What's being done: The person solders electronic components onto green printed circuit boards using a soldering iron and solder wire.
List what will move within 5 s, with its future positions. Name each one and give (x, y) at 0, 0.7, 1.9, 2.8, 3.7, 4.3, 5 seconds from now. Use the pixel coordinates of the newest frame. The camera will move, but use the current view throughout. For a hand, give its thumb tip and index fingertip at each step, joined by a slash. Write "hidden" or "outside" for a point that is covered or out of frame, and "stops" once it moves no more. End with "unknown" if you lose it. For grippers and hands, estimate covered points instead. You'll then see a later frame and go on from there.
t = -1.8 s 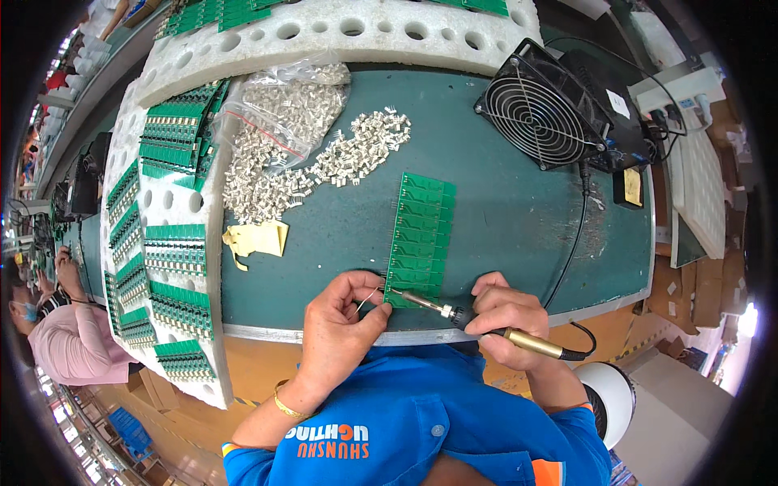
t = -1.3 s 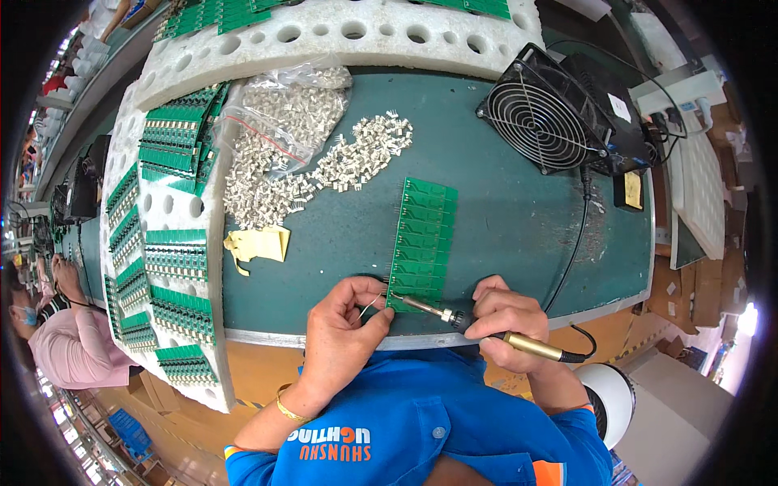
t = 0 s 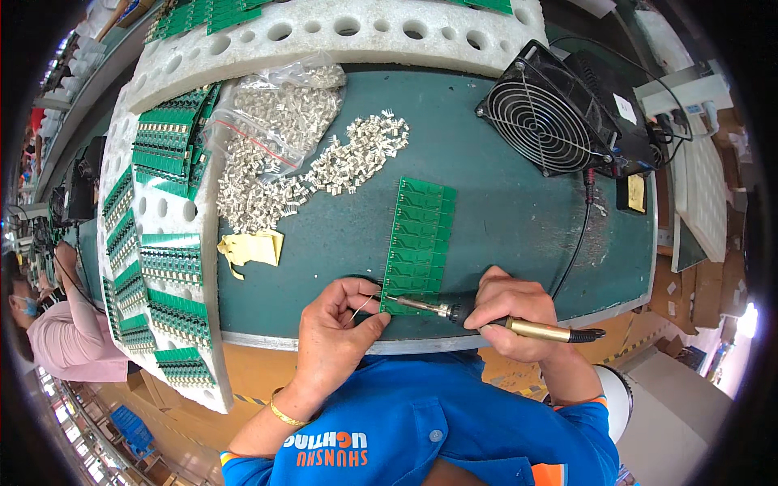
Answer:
soldering iron with gold handle: (490, 320) (495, 331) (468, 295) (465, 290) (481, 295) (483, 293) (486, 300)
thin solder wire: (362, 306) (360, 305) (363, 308) (350, 233) (355, 223) (362, 226) (348, 245)
left hand: (384, 316)/(375, 291) (384, 315)/(374, 287) (387, 322)/(380, 280) (379, 232)/(385, 235) (388, 230)/(388, 238) (388, 231)/(382, 243) (378, 247)/(372, 248)
right hand: (481, 330)/(472, 324) (488, 339)/(484, 337) (439, 329)/(445, 295) (439, 328)/(448, 293) (488, 349)/(462, 294) (488, 343)/(461, 292) (492, 356)/(465, 295)

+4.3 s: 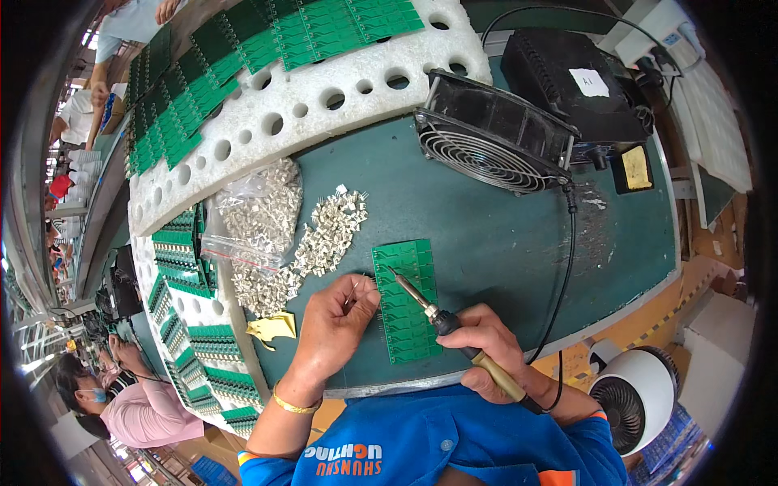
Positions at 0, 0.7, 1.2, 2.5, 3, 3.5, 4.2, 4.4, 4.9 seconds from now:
soldering iron with gold handle: (463, 339) (461, 350) (470, 356) (459, 355) (456, 359) (453, 361) (445, 371) stops
thin solder wire: (354, 292) (350, 308) (351, 309) (368, 302) (370, 304) stops
left hand: (377, 291)/(376, 300) (376, 303)/(372, 304) (342, 311)/(342, 315) (361, 306)/(353, 300) (364, 307)/(354, 299) unknown
right hand: (466, 387)/(446, 339) (466, 402)/(444, 345) (462, 395)/(458, 348) (438, 360)/(442, 340) (435, 363)/(439, 342) (431, 375)/(437, 348) (422, 394)/(431, 360) stops

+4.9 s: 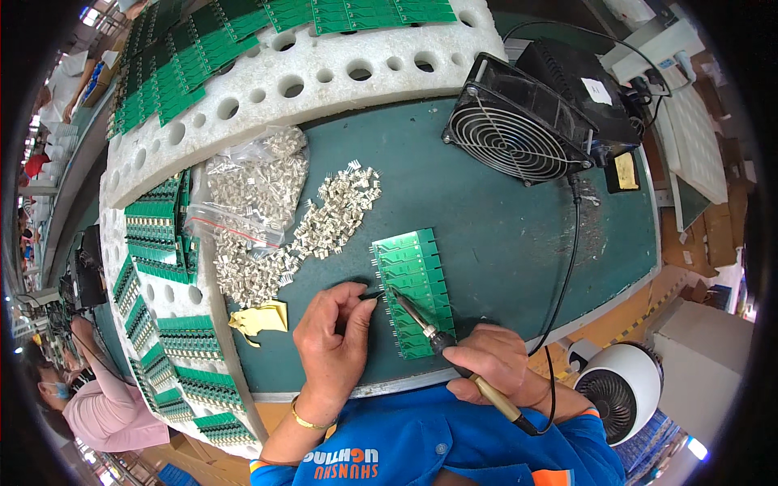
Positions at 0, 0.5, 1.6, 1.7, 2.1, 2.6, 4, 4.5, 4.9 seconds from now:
soldering iron with gold handle: (462, 360) (456, 362) (453, 322) (455, 321) (460, 322) (443, 283) (420, 243) (429, 246) (428, 253)
green circuit board panel: (413, 294) (413, 294) (415, 296) (416, 295) (416, 296) (364, 285) (328, 251) stops
thin solder wire: (374, 296) (374, 297) (365, 319) (369, 316) (368, 312) (308, 334) (268, 313) (274, 305) (275, 305)
left hand: (369, 300)/(358, 290) (369, 301)/(359, 289) (384, 309)/(372, 291) (388, 308)/(382, 298) (386, 303)/(391, 309) (331, 322)/(342, 319) (282, 293)/(296, 285) (284, 287)/(298, 279) (282, 285)/(297, 281)
right hand: (438, 388)/(448, 350) (431, 388)/(442, 352) (432, 353)/(433, 332) (433, 353)/(435, 331) (433, 359)/(439, 330) (396, 300)/(415, 282) (359, 263)/(379, 235) (366, 261)/(385, 234) (369, 265)/(385, 243)

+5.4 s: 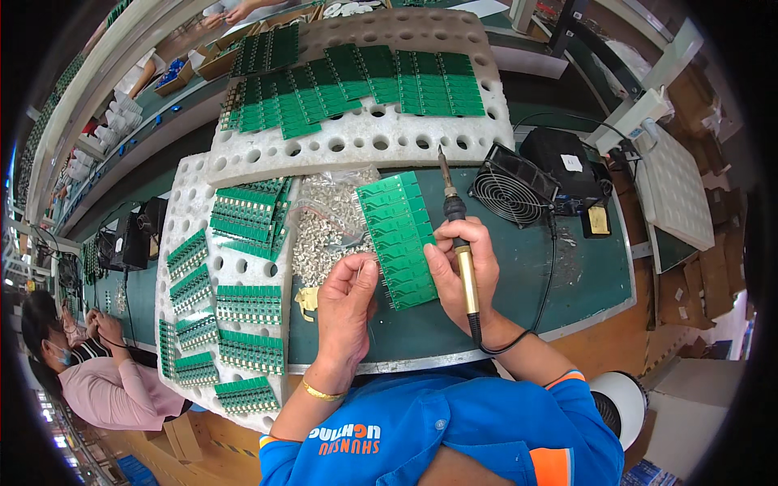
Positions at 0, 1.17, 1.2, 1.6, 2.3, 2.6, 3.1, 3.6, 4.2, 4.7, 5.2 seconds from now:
soldering iron with gold handle: (461, 243) (459, 233) (459, 231) (455, 233) (454, 233) (454, 231) (453, 230) (470, 231) (480, 258) (495, 315) (488, 341)
green circuit board panel: (400, 241) (403, 235) (404, 235) (411, 233) (421, 234) (424, 232) (423, 230) (416, 227) (422, 248) (423, 284) (424, 285)
thin solder wire: (359, 272) (376, 286) (377, 285) (393, 283) (403, 280) (406, 278) (403, 276) (389, 279) (399, 296) (397, 318) (402, 320)
left hand: (371, 260)/(376, 260) (391, 279)/(393, 273) (393, 280)/(395, 273) (410, 282)/(412, 271) (422, 279)/(423, 267) (426, 278)/(427, 266) (425, 272)/(425, 262) (408, 280)/(406, 267) (415, 298)/(412, 288) (409, 318)/(410, 314) (414, 317)/(412, 314)
right hand: (425, 248)/(440, 232) (430, 236)/(441, 223) (431, 234)/(441, 222) (432, 231)/(437, 221) (432, 231)/(433, 220) (432, 230)/(433, 220) (430, 228)/(432, 218) (446, 226)/(453, 215) (457, 253)/(466, 243) (503, 339)/(487, 309) (480, 351)/(478, 335)

